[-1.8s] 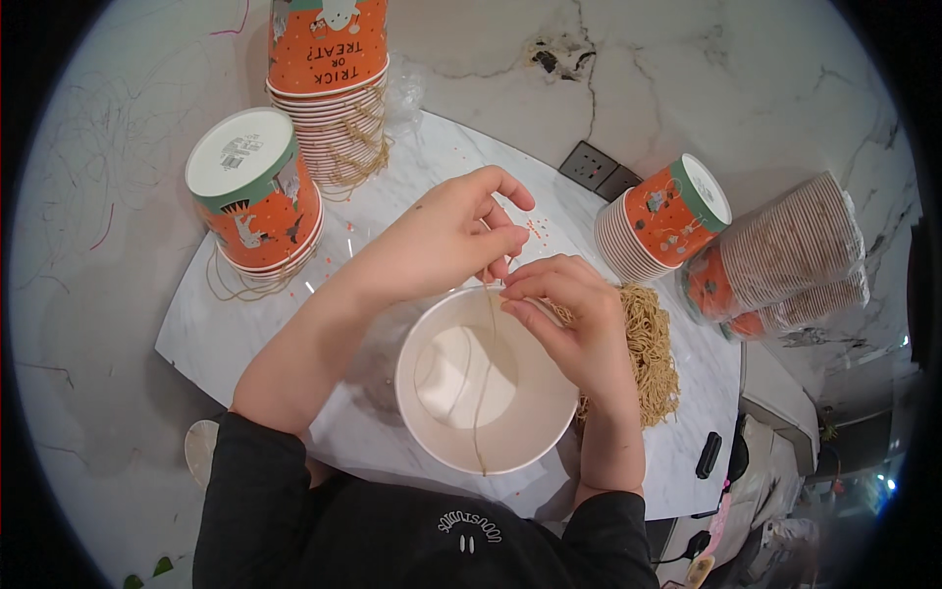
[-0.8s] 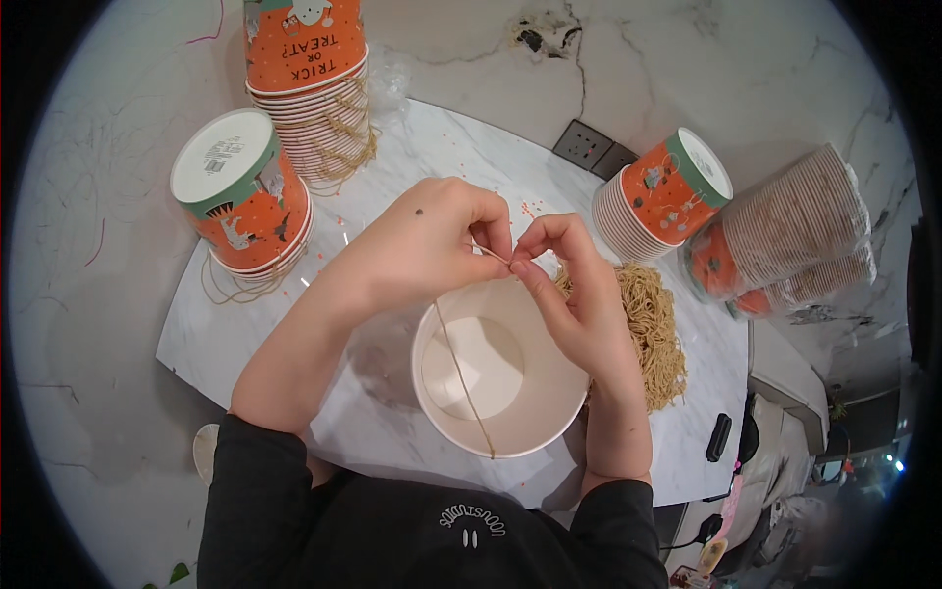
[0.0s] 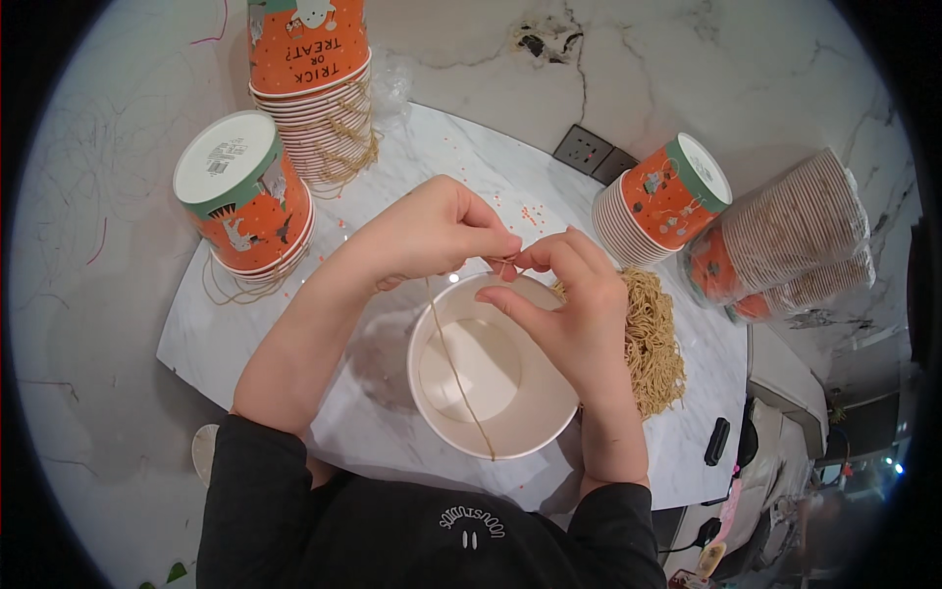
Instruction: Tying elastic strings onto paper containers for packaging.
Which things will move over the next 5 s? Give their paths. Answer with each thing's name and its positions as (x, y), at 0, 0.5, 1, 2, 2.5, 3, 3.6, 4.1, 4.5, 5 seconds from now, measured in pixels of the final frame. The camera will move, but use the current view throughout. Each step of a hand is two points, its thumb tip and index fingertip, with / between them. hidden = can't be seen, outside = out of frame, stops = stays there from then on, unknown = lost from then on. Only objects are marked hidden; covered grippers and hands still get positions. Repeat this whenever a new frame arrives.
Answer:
orange Halloween paper bucket: (495, 368) (489, 366) (487, 368) (484, 366) (477, 364) (468, 359) stops
left hand: (514, 248)/(511, 260) (510, 262)/(510, 258) (501, 268)/(498, 261) (521, 250)/(513, 240) (504, 247)/(503, 232) (504, 248)/(495, 236) (488, 255)/(485, 240) (489, 249)/(489, 244) (487, 246)/(487, 246) (486, 232)/(483, 230)
right hand: (499, 293)/(525, 271) (521, 276)/(531, 266) (519, 287)/(527, 275) (532, 241)/(526, 243) (520, 241)/(517, 243) (512, 247)/(507, 247) (510, 244)/(502, 249) (515, 251)/(514, 251) (510, 268)/(517, 264) (518, 271)/(522, 266)

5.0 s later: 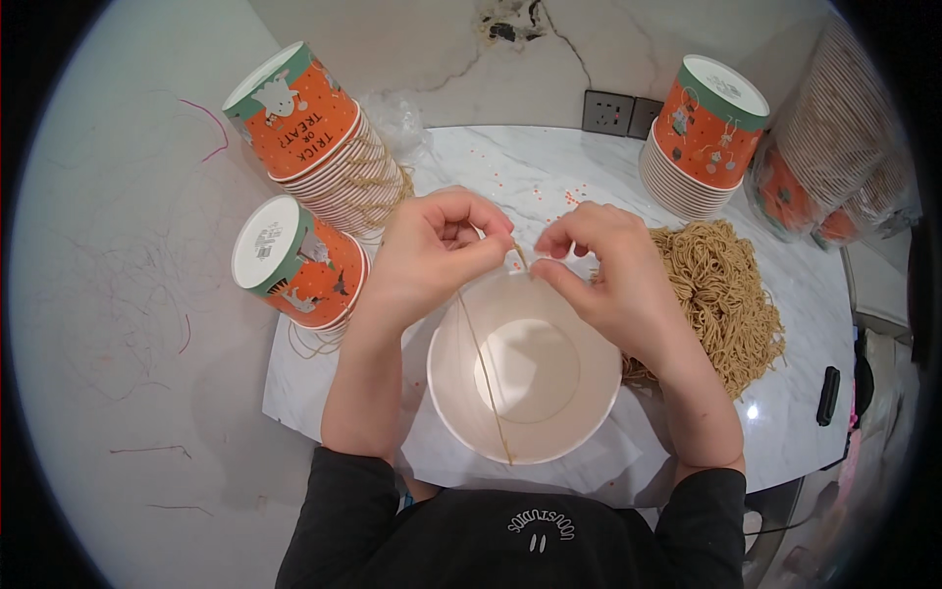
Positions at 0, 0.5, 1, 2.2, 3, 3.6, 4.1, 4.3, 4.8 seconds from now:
orange Halloween paper bucket: (524, 367) (521, 376) (406, 218) (283, 264) stops
tan elastic string: (481, 358) (474, 363) (418, 244) hidden hidden hidden hidden hidden hidden
orange Halloween paper bucket: hidden hidden hidden hidden hidden (358, 178) (427, 202) (446, 158) (430, 118)
orange Halloween paper bucket: (711, 121) (711, 121) (711, 121) (709, 119) (539, 39) (571, 71) (572, 71) (565, 90) (524, 144)
stack of orange paper buckets: (686, 181) (686, 181) (686, 181) (686, 181) (549, 193) (601, 186) (645, 181) stops
left hand: (501, 239)/(499, 237) (474, 261)/(437, 246) (275, 367)/(222, 288) (279, 325)/(261, 328) (438, 134)/(439, 91) (318, 254)/(297, 212) (415, 242)/(436, 209) (439, 183)/(454, 158) (506, 201)/(503, 197)
right hand: (547, 267)/(551, 261) (530, 280)/(522, 269) (491, 250)/(483, 179) (689, 140)/(748, 129) (501, 146)/outside (604, 90)/(551, 73) (556, 100)/(622, 93) (546, 123)/(625, 110) (549, 150)/(519, 155)

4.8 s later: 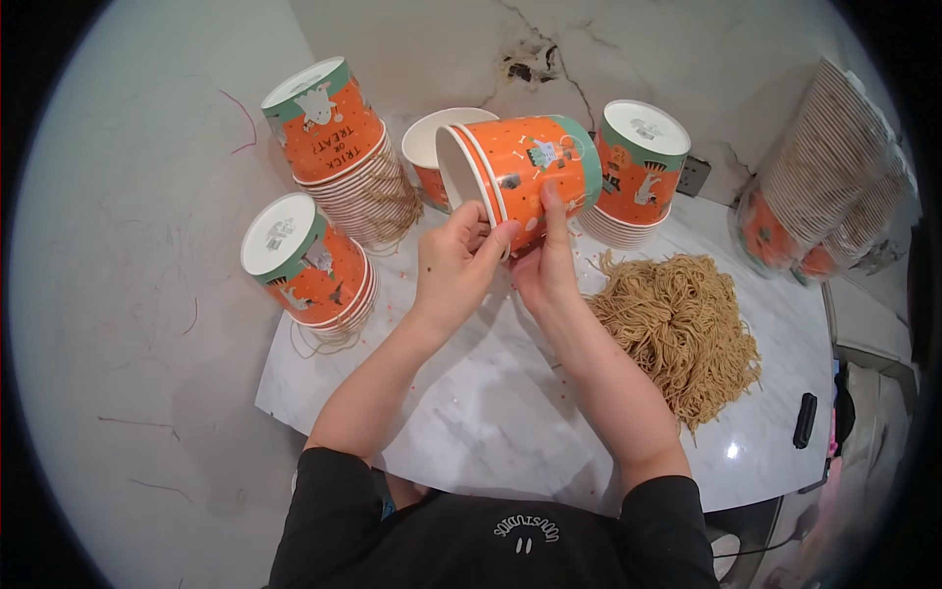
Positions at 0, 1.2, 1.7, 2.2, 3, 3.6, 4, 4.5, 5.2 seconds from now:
orange Halloween paper bucket: (459, 177) (412, 233) stops
orange Halloween paper bucket: (533, 177) (529, 172) (555, 162) (561, 145) stops
orange Halloween paper bucket: (640, 162) (640, 160) (705, 152) (737, 127) (557, 206) (551, 223) (535, 228) (536, 231) (546, 236)
orange Halloween paper bucket: hidden hidden hidden (695, 184) (695, 184) (695, 184) (714, 163) (755, 109) (466, 297)
stack of orange paper buckets: (627, 214) (627, 214) (682, 208) (697, 193) stops
left hand: (512, 225)/(509, 222) (521, 270)/(524, 225) (574, 263)/(568, 204) (317, 89)/(280, 65) (309, 111)/(293, 80) (546, 279)/(584, 247) (541, 281)/(574, 251) (530, 288)/(544, 230) (374, 330)/(385, 279)
right hand: (552, 184)/(524, 187) (629, 181)/(663, 141) (701, 169)/(724, 164) (740, 156)/(766, 154) (628, 175)/(610, 221) (681, 167)/(722, 157) (704, 168)/(728, 166) (721, 156)/(756, 160) (610, 279)/(610, 263)

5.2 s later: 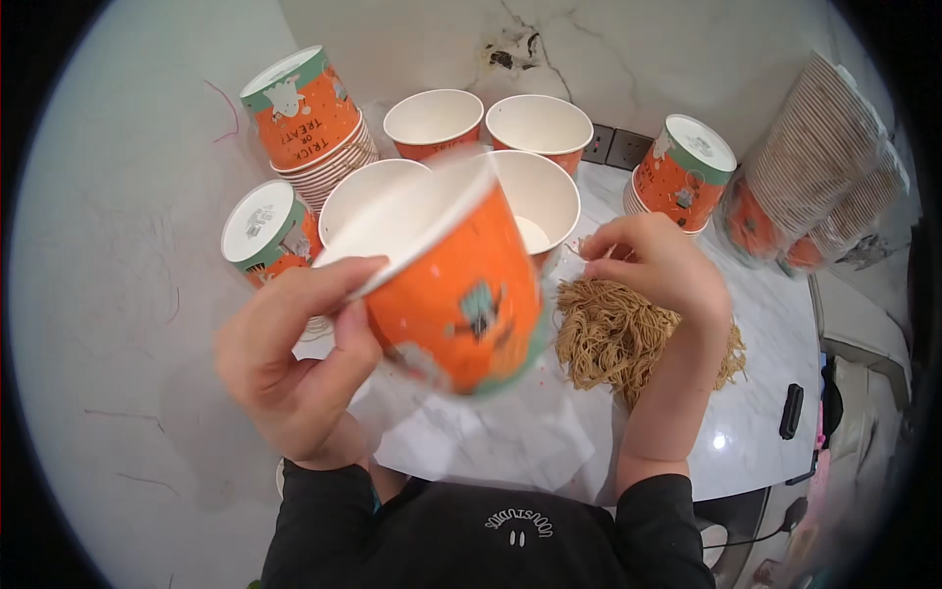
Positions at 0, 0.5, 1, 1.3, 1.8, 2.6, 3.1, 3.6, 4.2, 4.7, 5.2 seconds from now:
orange Halloween paper bucket: (439, 277) (459, 356) (470, 356) (483, 353) (509, 330) (483, 351) (464, 361) (469, 401) (466, 404) (467, 413) (474, 427)
tan elastic string: hidden hidden (525, 354) (553, 299) (598, 272) (529, 326) (485, 371) (465, 390) (457, 387) (468, 357) hidden
left hand: (345, 310)/(355, 257) (454, 319)/(472, 278) (474, 332)/(496, 274) (440, 307)/(488, 256) (389, 288)/(430, 282) (465, 378)/(491, 286) (418, 382)/(451, 310) (432, 417)/(445, 354) (435, 416)/(447, 388) (429, 354)/(448, 349) (452, 375)/(479, 357)
right hand: (590, 265)/(591, 249) (600, 308)/(600, 301) (556, 351)/(555, 337) (563, 280)/(564, 265) (615, 263)/(613, 258) (535, 312)/(531, 313) (501, 360)/(495, 354) (486, 410)/(477, 396) (484, 412)/(469, 401) (487, 377)/(479, 349) (501, 389)/(481, 356)

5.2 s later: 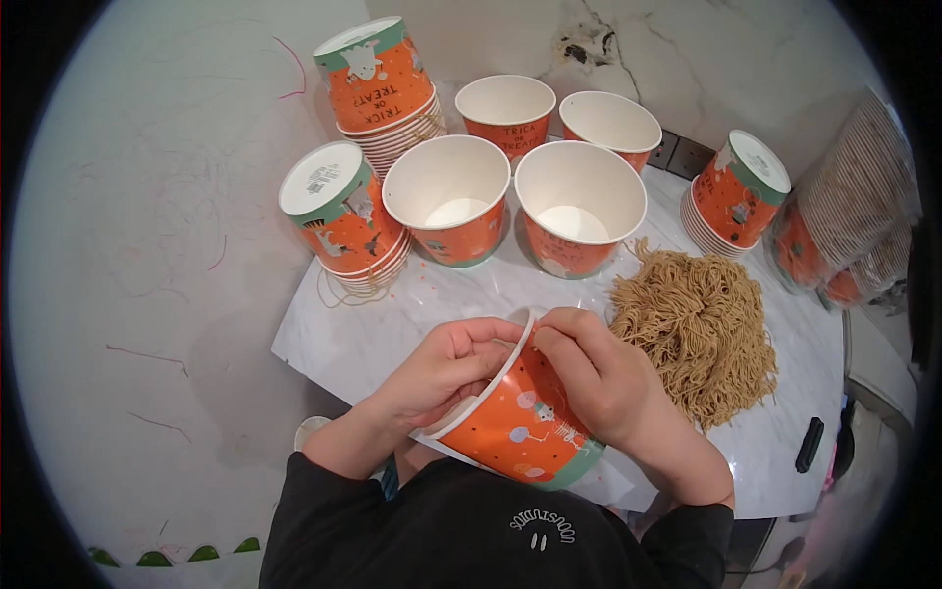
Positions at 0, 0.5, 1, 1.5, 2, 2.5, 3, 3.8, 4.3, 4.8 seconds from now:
orange Halloween paper bucket: (518, 408) (522, 413) (522, 417) (534, 430) (536, 417) (540, 310) (468, 428) (539, 438) (536, 443) (541, 431)
tan elastic string: hidden hidden hidden (524, 380) (555, 392) (519, 302) (456, 307) (500, 347) (493, 334) (523, 318)
left hand: (505, 352)/(531, 338) (504, 376)/(532, 345) (512, 379)/(531, 358) (507, 399)/(523, 390) (510, 396)/(519, 385) (479, 394)/(480, 371) (443, 339)/(437, 326) (511, 311)/(533, 276) (473, 339)/(462, 339) (509, 302)/(510, 301)
right hand: (552, 371)/(539, 335) (551, 378)/(545, 345) (549, 390)/(543, 358) (556, 407)/(543, 390) (598, 391)/(580, 371) (496, 394)/(470, 337) (474, 320)/(459, 261) (523, 349)/(518, 339) (522, 362)/(514, 351) (540, 357)/(534, 345)

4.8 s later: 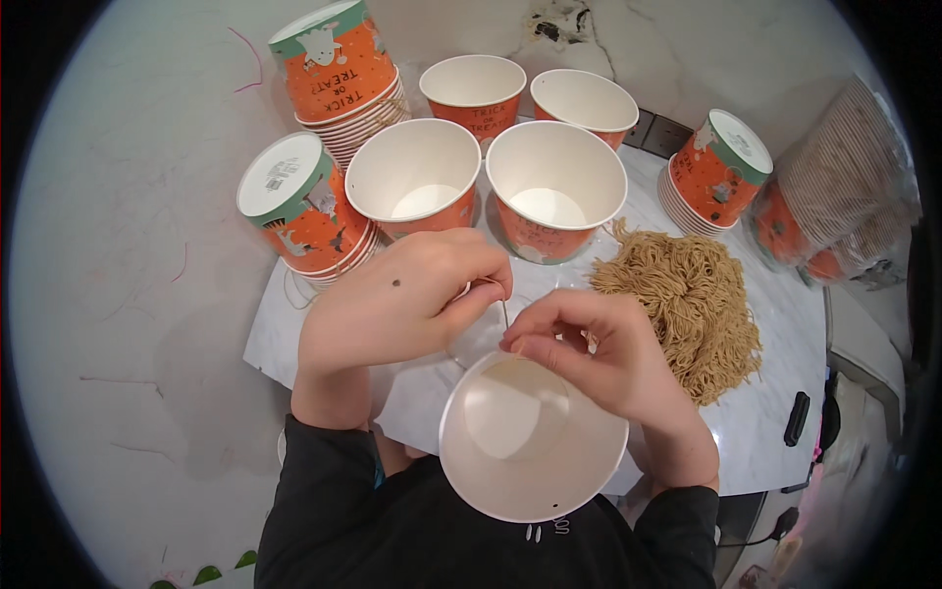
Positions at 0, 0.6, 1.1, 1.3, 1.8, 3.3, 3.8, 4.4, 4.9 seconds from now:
orange Halloween paper bucket: (533, 433) (532, 391) (532, 389) (533, 391) (530, 388) (535, 362) (534, 353) (536, 356) (543, 361)
tan elastic string: (505, 314) (529, 298) (521, 288) (527, 294) (534, 286) (549, 255) (549, 254) (542, 243) (558, 252)
left hand: (489, 297)/(489, 296) (518, 303)/(509, 287) (508, 282)/(524, 267) (516, 287)/(525, 284) (534, 266)/(526, 264) (535, 247)/(533, 239) (546, 244)/(538, 237) (548, 244)/(544, 237) (554, 244)/(552, 226)
right hand: (526, 354)/(519, 342) (538, 287)/(537, 274) (542, 319)/(545, 299) (528, 324)/(542, 298) (547, 294)/(548, 279) (550, 285)/(572, 249) (566, 264)/(576, 248) (572, 251)/(579, 242) (572, 248)/(577, 241)

